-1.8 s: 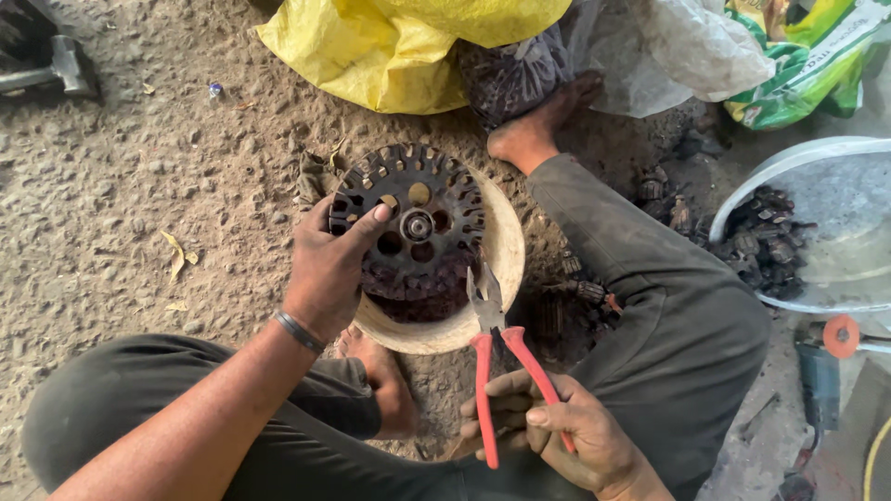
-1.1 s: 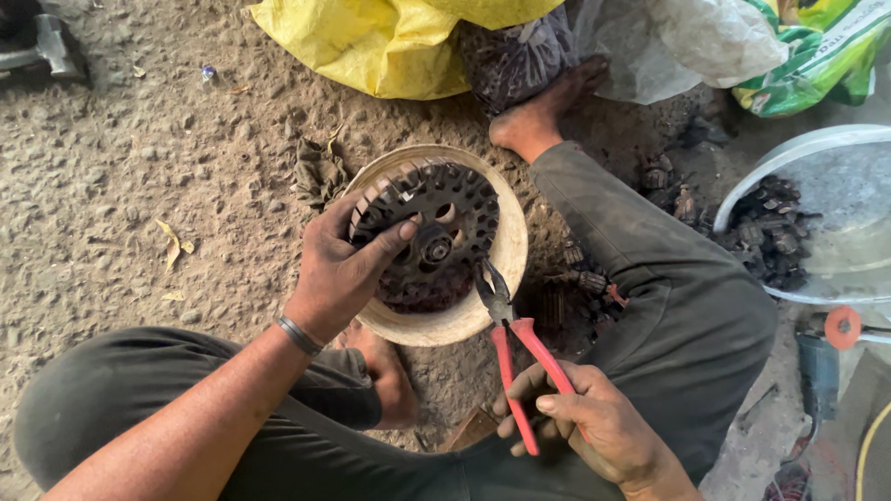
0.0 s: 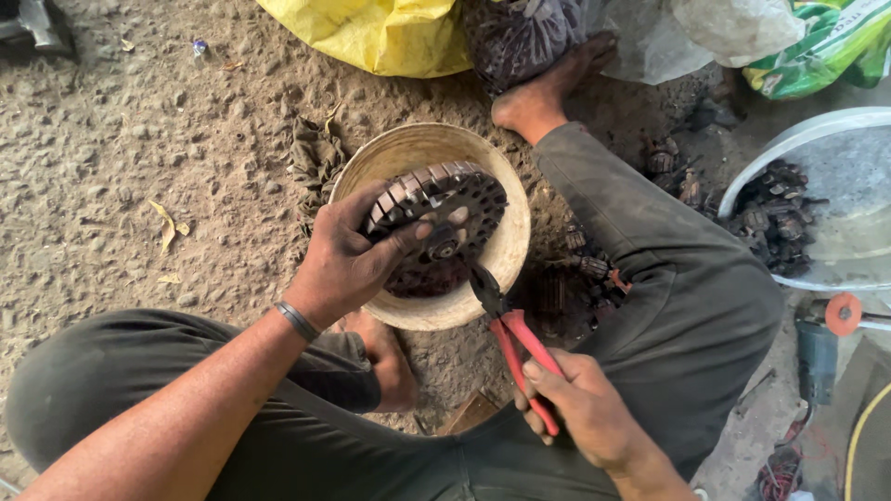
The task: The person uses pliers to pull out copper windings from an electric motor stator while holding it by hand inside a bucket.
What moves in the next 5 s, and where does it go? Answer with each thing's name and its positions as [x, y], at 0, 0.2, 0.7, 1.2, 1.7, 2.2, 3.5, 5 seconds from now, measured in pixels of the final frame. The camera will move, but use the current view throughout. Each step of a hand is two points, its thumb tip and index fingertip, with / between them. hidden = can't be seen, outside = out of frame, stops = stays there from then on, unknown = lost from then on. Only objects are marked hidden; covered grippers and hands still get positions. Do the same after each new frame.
round slotted metal motor stator: [436, 227] [428, 218] [422, 218] [393, 188] [412, 199] [415, 188] [380, 189] [441, 244]
red-handled pliers: [504, 317] [514, 320] [513, 307] [505, 315] [490, 307] [491, 300] [497, 329] [516, 357]
left hand: [426, 229]/[417, 196] [414, 203]/[399, 181] [380, 199]/[398, 210] [368, 181]/[356, 168] [381, 190]/[378, 184] [389, 190]/[388, 170] [322, 175]/[354, 178] [404, 228]/[433, 236]
right hand: [533, 365]/[522, 389] [530, 374]/[524, 395] [517, 377]/[487, 370] [504, 382]/[496, 349] [528, 364]/[473, 365] [512, 353]/[503, 389] [507, 385]/[500, 350] [527, 425]/[526, 431]

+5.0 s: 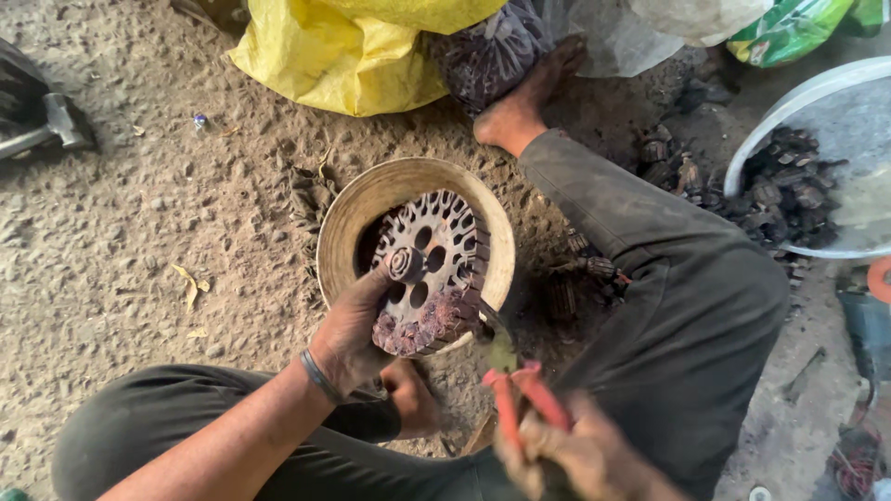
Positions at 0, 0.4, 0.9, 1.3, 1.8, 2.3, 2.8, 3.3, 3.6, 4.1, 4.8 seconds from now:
round slotted metal motor stator: [429, 271] [405, 239] [389, 242] [365, 227] [369, 236] [401, 262] [404, 259] [411, 262] [382, 223] [377, 216] [359, 216]
red-handled pliers: [510, 372] [463, 334] [491, 368] [466, 329] [484, 346] [517, 341] [518, 339] [500, 347] [462, 346] [462, 322] [454, 340]
left hand: [390, 262]/[423, 265] [383, 243]/[367, 217] [327, 219]/[348, 220] [314, 210]/[323, 215] [316, 227]/[340, 231] [348, 253]/[380, 251] [352, 251]/[386, 252] [369, 258]/[399, 259] [341, 217]/[344, 217] [353, 214]/[340, 208] [313, 211]/[314, 200]
right hand: [524, 439]/[528, 445] [473, 379]/[471, 410] [524, 414]/[528, 464] [480, 377]/[471, 398] [496, 408]/[491, 387] [523, 391]/[509, 348] [529, 388]/[514, 341] [517, 399]/[510, 404] [490, 394]/[495, 447] [460, 371]/[462, 402] [496, 396]/[447, 406]

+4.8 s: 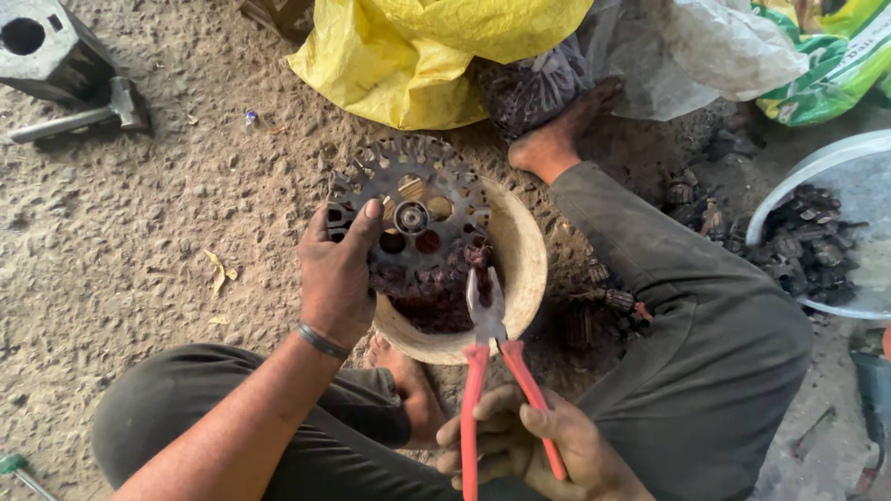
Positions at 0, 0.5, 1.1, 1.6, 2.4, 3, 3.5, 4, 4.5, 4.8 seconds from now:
round slotted metal motor stator: [409, 217] [402, 216] [412, 220] [419, 231] [420, 230] [464, 283] [434, 254] [405, 250] [419, 253] [406, 253]
red-handled pliers: [491, 345] [485, 332] [489, 342] [487, 336] [518, 332] [544, 346] [446, 398] [482, 365] [476, 347] [458, 367]
left hand: [369, 207]/[366, 197] [368, 207]/[365, 204] [365, 209]/[383, 217] [373, 219]/[394, 234] [386, 223]/[381, 227] [426, 229]/[467, 268] [402, 237]/[433, 231] [377, 218]/[416, 228] [377, 225]/[398, 223] [381, 215]/[411, 228]
right hand: [531, 403]/[480, 408] [494, 376]/[496, 372] [483, 403]/[465, 381] [474, 398]/[463, 351] [509, 377]/[524, 369] [570, 375]/[593, 363] [476, 454]/[455, 459] [475, 416]/[469, 369] [467, 404]/[476, 342] [464, 443]/[477, 445]

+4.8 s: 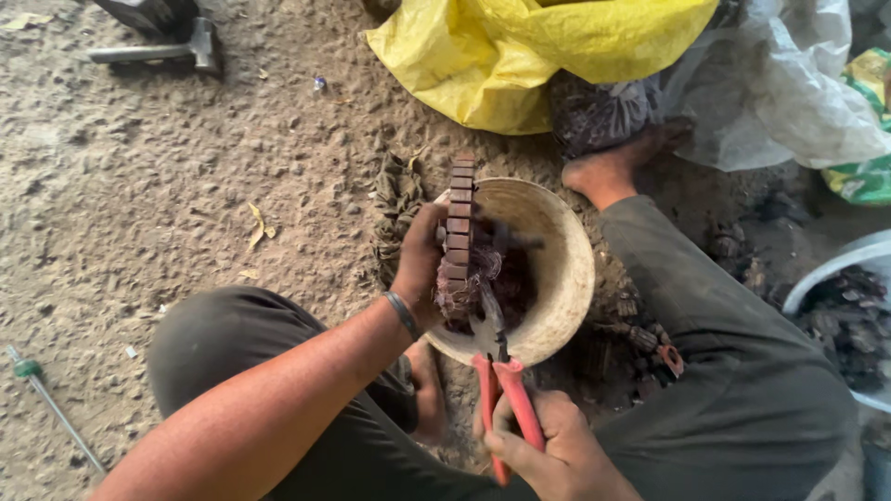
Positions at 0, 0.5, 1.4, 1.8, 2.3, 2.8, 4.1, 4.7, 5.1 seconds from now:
round slotted metal motor stator: [459, 242] [458, 235] [460, 240] [461, 244] [475, 255] [475, 260] [466, 253] [462, 247] [478, 263]
red-handled pliers: [497, 362] [493, 350] [506, 355] [522, 364] [524, 364] [503, 392] [496, 367] [558, 357] [565, 321]
left hand: [443, 200]/[469, 219] [446, 205]/[484, 220] [437, 215]/[486, 237] [436, 211]/[482, 227] [454, 227]/[493, 253] [445, 234]/[493, 250] [437, 227]/[473, 247] [437, 214]/[481, 243] [464, 230]/[486, 250]
right hand: [494, 437]/[505, 442] [513, 441]/[471, 408] [539, 426]/[515, 439] [510, 411]/[521, 362] [519, 406]/[534, 398] [520, 467]/[493, 460] [513, 417]/[495, 445] [572, 407]/[572, 355] [593, 370]/[594, 316]

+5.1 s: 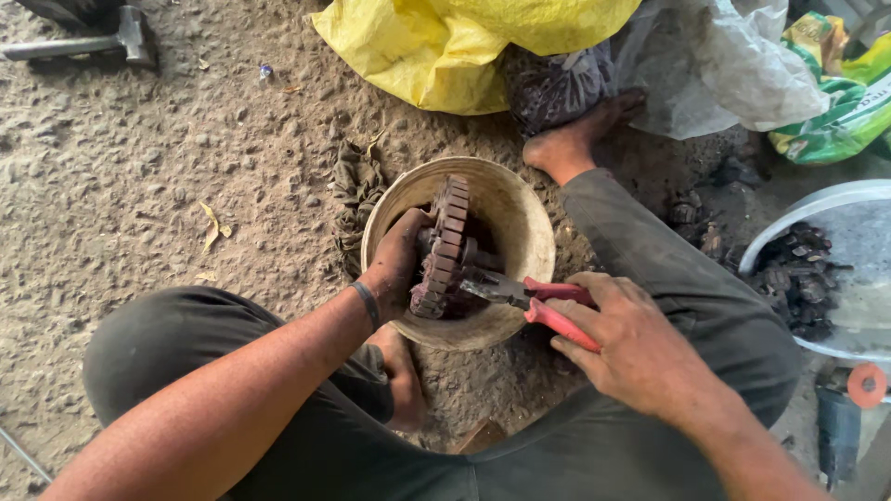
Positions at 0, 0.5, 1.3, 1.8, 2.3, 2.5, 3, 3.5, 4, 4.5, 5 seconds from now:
round slotted metal motor stator: [444, 248] [460, 257] [424, 225] [413, 223] [414, 233] [415, 240] [425, 243] [435, 244] [450, 258] [406, 230] [404, 231]
red-handled pliers: [530, 299] [528, 304] [461, 328] [515, 368] [540, 335] [539, 329] [527, 306] [515, 319] [504, 320] [529, 319] [513, 327]
left hand: [427, 215]/[451, 234] [446, 226]/[466, 247] [403, 197]/[450, 211] [380, 191]/[428, 210] [390, 203]/[438, 221] [397, 198]/[440, 224] [408, 205]/[445, 233] [412, 212]/[446, 231] [427, 222]/[462, 240] [384, 200]/[426, 214] [378, 225]/[412, 226]
right hand: [559, 346]/[558, 293] [557, 353]/[543, 308] [464, 380]/[443, 380] [511, 425]/[515, 443] [562, 387]/[544, 335] [567, 383]/[549, 334] [567, 358]/[553, 311] [531, 366]/[547, 353] [507, 367]/[525, 378] [542, 366]/[541, 340] [539, 381]/[536, 340]

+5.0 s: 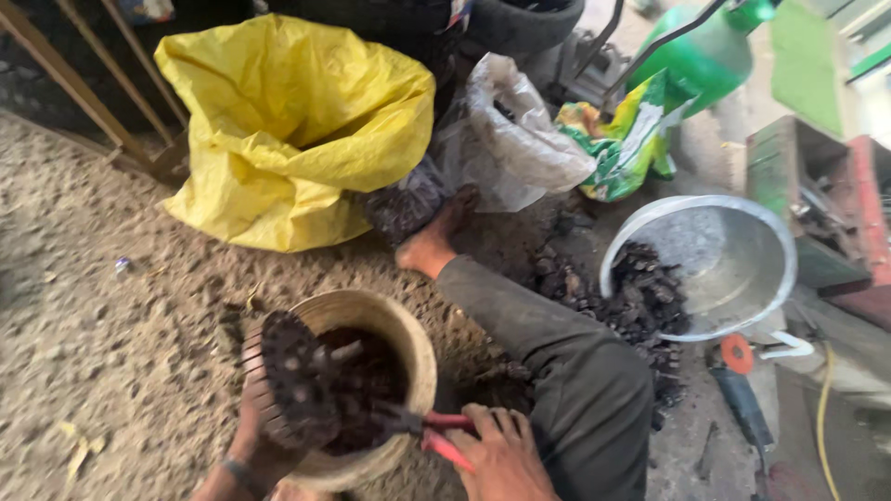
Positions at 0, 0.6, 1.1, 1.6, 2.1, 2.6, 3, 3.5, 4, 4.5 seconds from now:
round slotted metal motor stator: [294, 379] [303, 385] [326, 383] [334, 384] [331, 380] [293, 371] [287, 374] [315, 380] [329, 385] [333, 387]
red-handled pliers: [425, 429] [427, 430] [397, 418] [407, 415] [359, 494] [347, 463] [442, 451] [418, 437] [404, 438] [407, 444]
left hand: [265, 383]/[301, 371] [276, 359]/[324, 356] [303, 356]/[342, 369] [310, 360]/[346, 366] [302, 359]/[348, 362] [269, 354]/[315, 346] [278, 346]/[300, 365] [292, 362]/[329, 365] [306, 367]/[343, 372] [302, 371]/[336, 372]
right hand: [464, 472]/[450, 433] [454, 471]/[434, 428] [438, 452]/[416, 415] [442, 451]/[423, 410] outside outside [430, 497]/outside [441, 485]/[428, 445] [424, 485]/[404, 438] [428, 480]/[420, 449]

